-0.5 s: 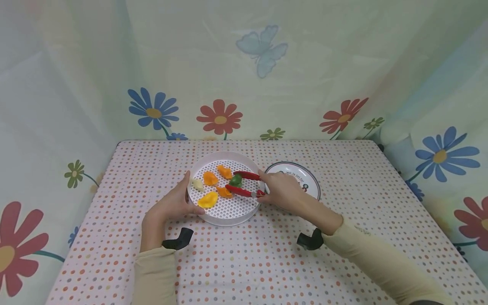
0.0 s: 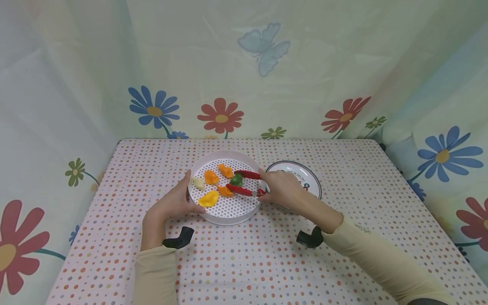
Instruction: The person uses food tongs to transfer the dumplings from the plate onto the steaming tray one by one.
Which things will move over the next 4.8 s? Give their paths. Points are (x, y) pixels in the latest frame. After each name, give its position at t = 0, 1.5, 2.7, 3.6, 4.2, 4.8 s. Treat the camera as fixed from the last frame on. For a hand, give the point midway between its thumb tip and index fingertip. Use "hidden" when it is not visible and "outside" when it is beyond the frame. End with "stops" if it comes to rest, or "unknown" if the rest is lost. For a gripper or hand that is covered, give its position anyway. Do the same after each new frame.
red-tipped metal food tongs: (255, 185) (310, 180) (298, 180) (298, 181) (303, 185) (303, 185)
right hand: (269, 185) (322, 186) (310, 186) (310, 187) (319, 163) (326, 134)

